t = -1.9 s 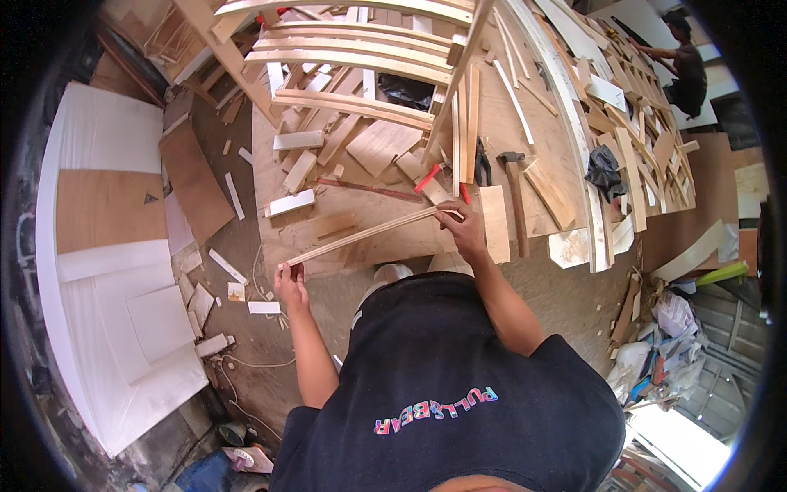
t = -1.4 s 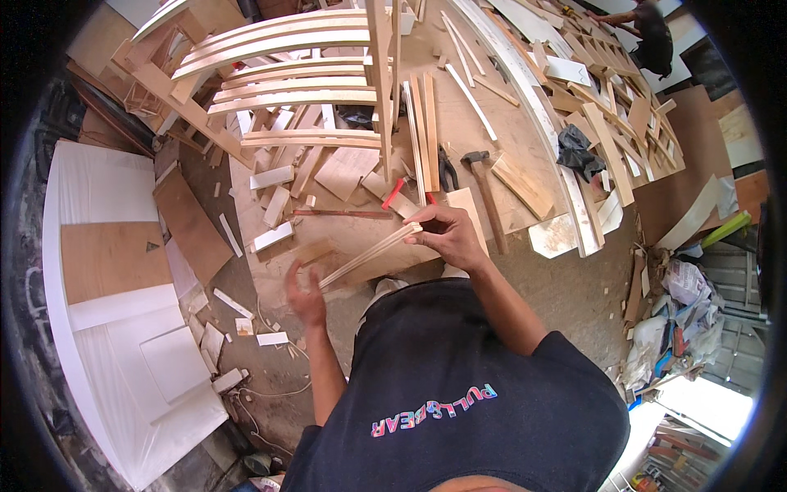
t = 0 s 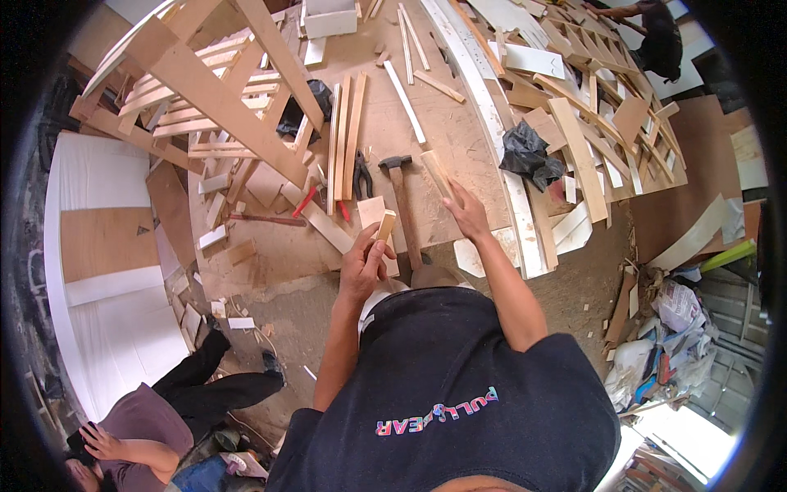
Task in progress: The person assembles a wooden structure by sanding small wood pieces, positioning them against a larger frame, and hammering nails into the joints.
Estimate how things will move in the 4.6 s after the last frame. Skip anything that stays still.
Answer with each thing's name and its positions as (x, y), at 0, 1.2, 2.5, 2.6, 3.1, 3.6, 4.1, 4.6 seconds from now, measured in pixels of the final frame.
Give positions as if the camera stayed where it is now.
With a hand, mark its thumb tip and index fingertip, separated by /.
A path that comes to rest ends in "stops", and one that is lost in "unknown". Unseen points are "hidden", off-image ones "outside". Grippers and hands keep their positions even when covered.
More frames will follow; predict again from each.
thin wooden strip: (382, 234) (340, 243) (405, 241) (406, 237) (386, 237) (365, 236) (347, 226) (295, 227)
wooden sanding block: (439, 180) (448, 199) (512, 168) (511, 163) (480, 143) (458, 139) (451, 145) (449, 169)
left hand: (379, 241)/(384, 225) (420, 234)/(428, 219) (475, 214)/(480, 202) (477, 218)/(482, 206) (457, 195)/(455, 183) (439, 192)/(435, 177) (430, 193)/(430, 177) (363, 195)/(365, 172)
right hand: (443, 203)/(452, 181) (455, 242)/(453, 209) (515, 213)/(510, 183) (517, 209)/(511, 178) (491, 187)/(483, 155) (470, 188)/(462, 155) (466, 194)/(458, 161) (443, 193)/(457, 172)

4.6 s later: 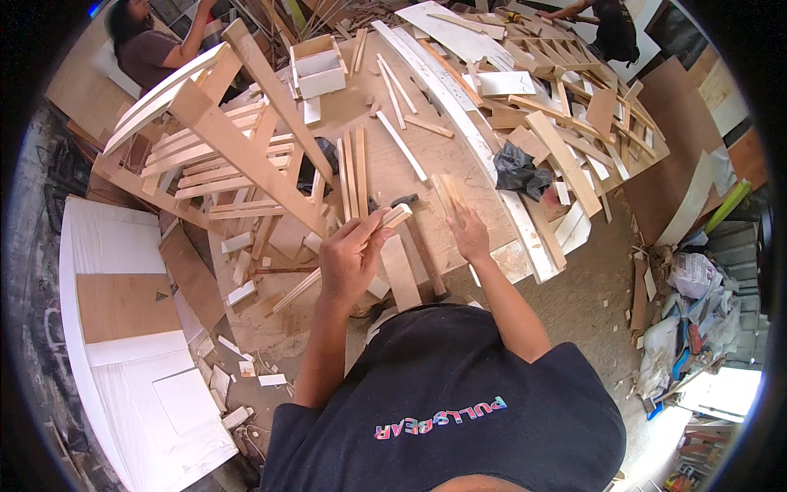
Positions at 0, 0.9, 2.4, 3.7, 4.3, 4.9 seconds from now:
thin wooden strip: (332, 264) (356, 241) (351, 217) (407, 282) (398, 280) (409, 281)
wooden sanding block: (449, 199) (399, 214) (465, 232) (484, 227) (475, 218) (458, 213)
left hand: (386, 228)/(384, 210) (374, 242)/(381, 226) (269, 225)/(267, 212) (446, 247)/(444, 229) (445, 237)/(440, 223) (442, 240)/(435, 224)
right hand: (448, 221)/(456, 200) (416, 256)/(403, 227) (475, 229)/(454, 222) (514, 263)/(486, 211) (491, 252)/(472, 209) (459, 227)/(459, 201)

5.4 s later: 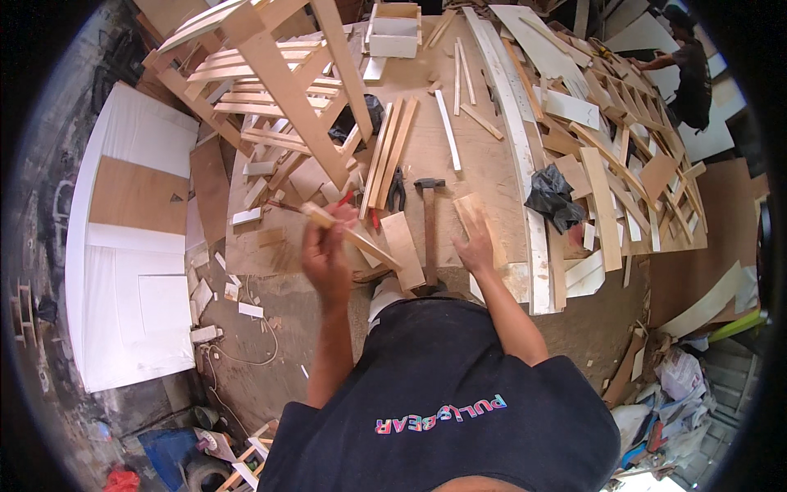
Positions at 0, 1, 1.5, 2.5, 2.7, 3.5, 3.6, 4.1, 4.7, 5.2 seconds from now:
thin wooden strip: (353, 237) (284, 254) (275, 251) (283, 252) stops
thin wooden strip: (386, 153) (386, 153) (386, 153) (386, 153) (386, 153) (386, 153) (385, 149) (391, 172) (416, 161) (427, 179)
left hand: (334, 223)/(329, 208) (258, 259)/(250, 258) (284, 262)/(275, 248) (357, 254)/(361, 241) (372, 239)/(375, 228) (380, 209)/(377, 208) (380, 207)/(378, 205) (377, 230)/(383, 230) (382, 251)/(384, 243) (374, 218)/(367, 203)
right hand: (455, 237)/(461, 213) (355, 251)/(354, 245) (354, 258)/(356, 240) (393, 264)/(402, 254) (406, 260)/(413, 250) (432, 240)/(431, 229) (428, 235)/(428, 223) (387, 209)/(383, 205) (382, 226)/(404, 208) (410, 237)/(424, 222)

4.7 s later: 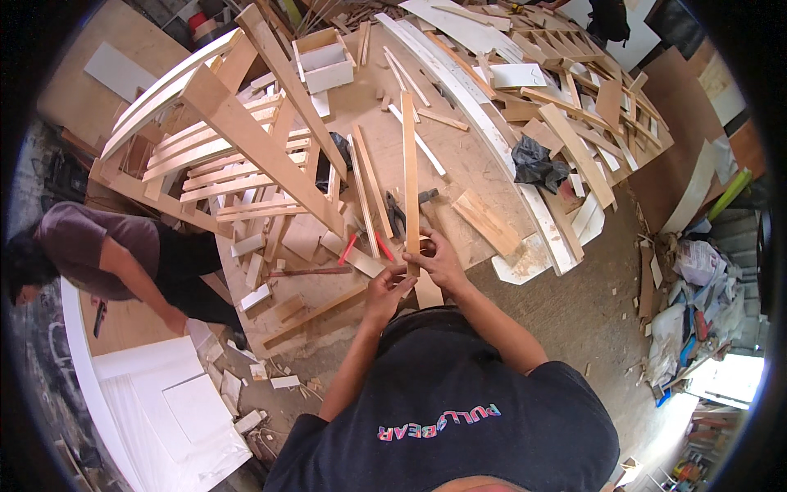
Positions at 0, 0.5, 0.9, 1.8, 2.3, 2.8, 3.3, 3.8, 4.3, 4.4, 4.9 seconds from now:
wooden sanding block: (487, 223) (487, 223) (487, 223) (487, 223) (487, 223) (487, 223) (487, 223) (487, 223) (487, 223) (482, 218) (507, 227)
thin wooden strip: (363, 196) (363, 196) (363, 197) (404, 206) (448, 221) (433, 262) (414, 309) (397, 307) (404, 284) (411, 278) (488, 224)
wooden-handled hammer: (434, 225) (434, 225) (434, 225) (434, 225) (434, 225) (434, 225) (443, 231) (452, 221) stops
left hand: (412, 279)/(409, 270) (381, 250)/(370, 238) (380, 247)/(378, 238) (401, 303)/(400, 281) (418, 319)/(407, 290) (415, 342)/(402, 333) (410, 363)/(395, 361) (387, 340)/(373, 332) (385, 302)/(377, 289) (391, 293)/(385, 277) (458, 242)/(457, 224)
right hand: (404, 255)/(414, 230) (423, 254)/(428, 235) (427, 248)/(429, 227) (406, 252)/(395, 240) (435, 250)/(427, 230) (440, 263)/(434, 252) (453, 265)/(445, 245) (412, 297)/(405, 278) (467, 243)/(478, 220) (478, 236)/(494, 211) (512, 226)/(499, 218)

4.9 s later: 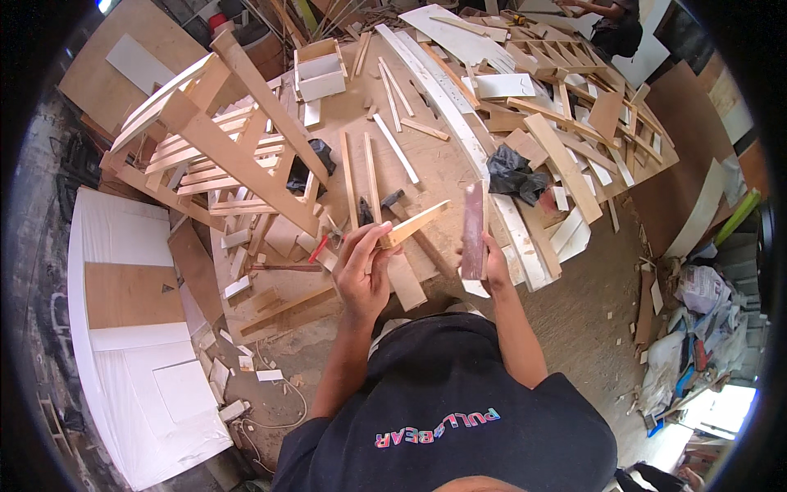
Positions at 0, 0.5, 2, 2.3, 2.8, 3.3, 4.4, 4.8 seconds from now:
wooden sanding block: (473, 236) (489, 209) (503, 133) (500, 127) (538, 123) (513, 115) (453, 223) (455, 222)
thin wooden strip: (414, 225) (440, 237) hidden hidden (486, 176) (512, 209) (433, 205) (432, 206)
left hand: (387, 242)/(383, 225) (455, 229)/(452, 208) (482, 196)/(488, 178) (484, 193)/(489, 176) (490, 187)/(494, 168) (506, 217)/(512, 196) (409, 210)/(415, 191) (413, 212)/(421, 193)
right hand: (480, 236)/(470, 228) (503, 271)/(493, 220) (496, 193)/(488, 149) (490, 189)/(486, 146) (528, 172)/(534, 135) (510, 155)/(512, 122) (455, 235)/(450, 214) (454, 233)/(448, 214)

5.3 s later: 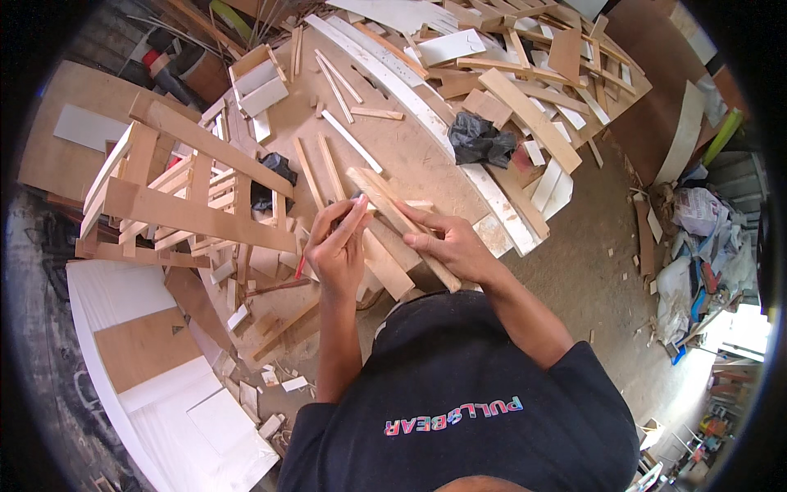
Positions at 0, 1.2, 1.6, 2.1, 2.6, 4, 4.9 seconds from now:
wooden sanding block: (401, 226) (410, 230) (373, 220) (415, 206) (379, 222) (378, 204) (424, 207)
thin wooden strip: (387, 207) (369, 211) (381, 203) (375, 203) (383, 197) (366, 194) (374, 198)
left hand: (369, 213)/(367, 196) (318, 225)/(311, 209) (333, 218)/(325, 201) (342, 216)/(338, 196) (344, 205)/(340, 183) (327, 196)/(319, 200) (332, 208)/(324, 204)
right hand: (411, 234)/(407, 205) (415, 247)/(416, 217) (384, 240)/(392, 207) (405, 219)/(407, 197) (394, 228)/(389, 196) (388, 229)/(395, 197) (417, 214)/(418, 196)

